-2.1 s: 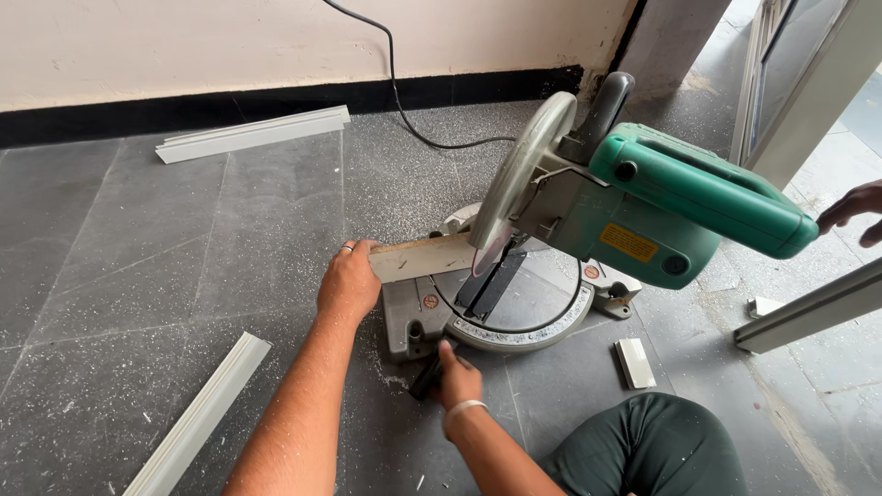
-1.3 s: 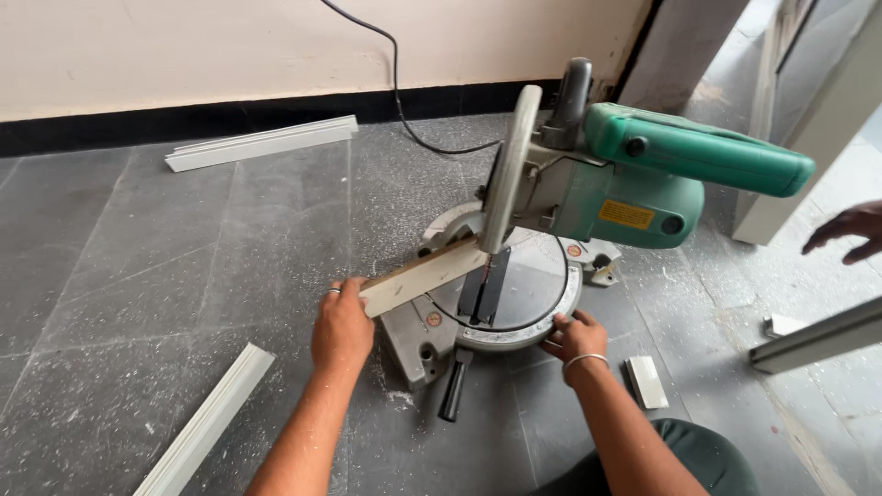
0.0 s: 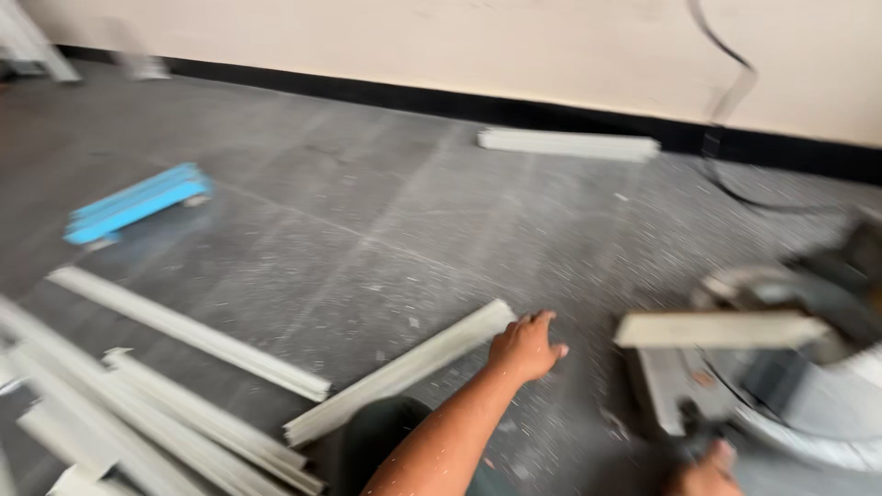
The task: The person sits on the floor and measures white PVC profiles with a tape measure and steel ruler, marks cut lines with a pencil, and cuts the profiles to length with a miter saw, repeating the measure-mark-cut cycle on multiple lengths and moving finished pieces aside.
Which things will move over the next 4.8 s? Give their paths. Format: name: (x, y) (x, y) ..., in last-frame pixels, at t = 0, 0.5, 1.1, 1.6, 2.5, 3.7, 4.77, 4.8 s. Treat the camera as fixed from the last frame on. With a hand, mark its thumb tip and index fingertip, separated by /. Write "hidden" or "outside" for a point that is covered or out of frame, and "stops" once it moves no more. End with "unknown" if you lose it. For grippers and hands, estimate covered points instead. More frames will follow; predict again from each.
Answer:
green and silver miter saw: (820, 338) outside outside outside (878, 310) stops
white PVC profile: (400, 368) (400, 368) (399, 361) (425, 344) (434, 343) (477, 297) stops
white PVC profile: (407, 380) (407, 380) (405, 371) (429, 355) (439, 354) (483, 308) stops
left hand: (565, 344)/(548, 307) (263, 259)/(210, 237) (426, 361)/(413, 331) (495, 335)/(477, 295) (603, 310)/(589, 290) (470, 324)/(447, 285) (468, 335)/(443, 298) (465, 332)/(439, 299)
right hand: (724, 418)/(688, 440) (728, 388)/(681, 403) (730, 435)/(675, 438) (726, 431)/(677, 450) (702, 402)/(664, 414) (700, 396)/(670, 417) (660, 373)/(656, 398) (657, 369)/(655, 393)

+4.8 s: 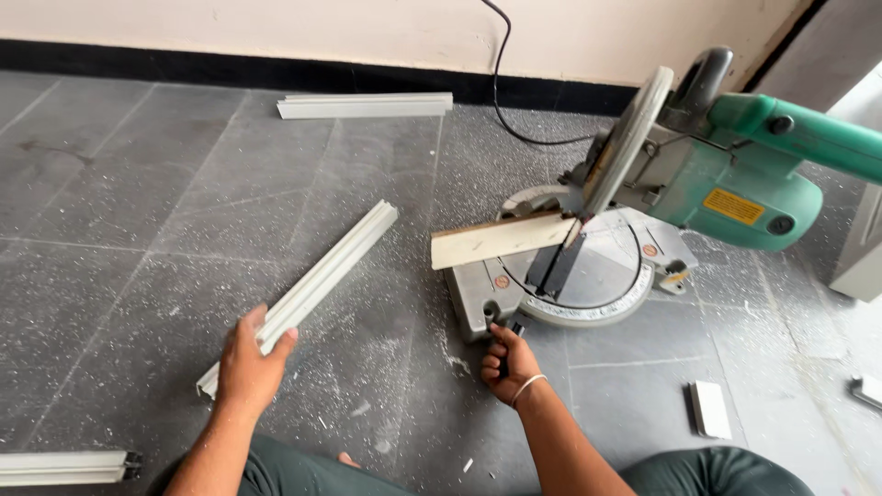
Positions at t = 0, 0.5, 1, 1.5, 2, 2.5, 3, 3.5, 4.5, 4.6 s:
white PVC profile: (300, 292) (301, 290) (299, 293) (306, 282) (310, 281) (301, 289) (325, 268) stops
white PVC profile: (310, 302) (311, 300) (308, 302) (317, 292) (320, 290) (309, 298) (331, 278) (326, 267) stops
blue grooved support stool: hidden hidden hidden outside outside outside outside outside (136, 277) (131, 280)
left hand: (299, 328)/(260, 301) (303, 325)/(266, 310) (306, 323)/(271, 308) (268, 346)/(233, 322) outside (268, 363)/(233, 329) (264, 327)/(255, 304) (174, 340)/(105, 345) (177, 317)/(89, 274) (176, 313)/(83, 283)
right hand: (484, 305)/(487, 326) (485, 299)/(492, 323) (485, 306)/(497, 332) (492, 318)/(508, 337) unknown

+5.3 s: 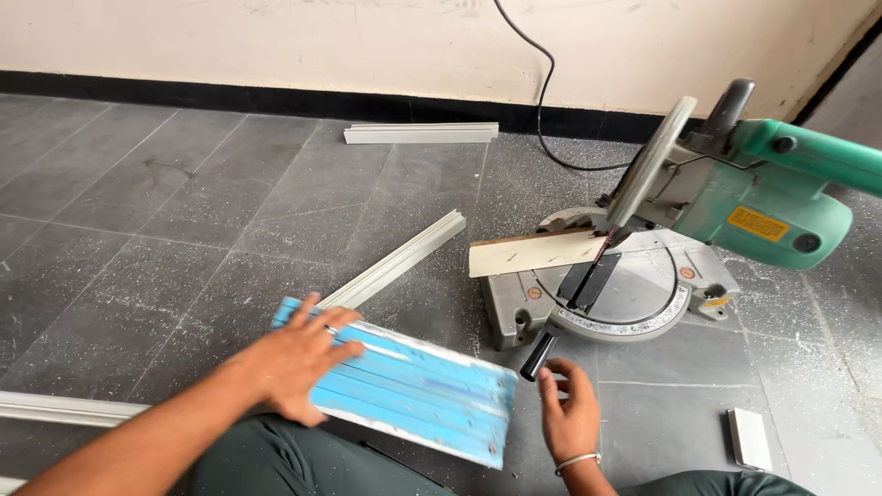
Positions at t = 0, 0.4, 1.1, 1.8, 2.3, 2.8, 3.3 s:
white PVC profile: (375, 270) (375, 270) (375, 270) (364, 260) (323, 264) (437, 313) (436, 315)
blue grooved support stool: (393, 382) (454, 397) (411, 353) stops
left hand: (313, 419)/(354, 343) (371, 411)/(420, 353) (414, 329)/(408, 289) (317, 295)/(316, 284) (273, 324)/(265, 308) (400, 344)/(384, 308) (493, 315)/(459, 272)
right hand: (538, 369)/(548, 359) (498, 464)/(499, 387) (583, 341)/(611, 351) (586, 304)/(570, 309) (616, 337)/(603, 347) (624, 348)/(612, 354) (625, 328)/(609, 337)

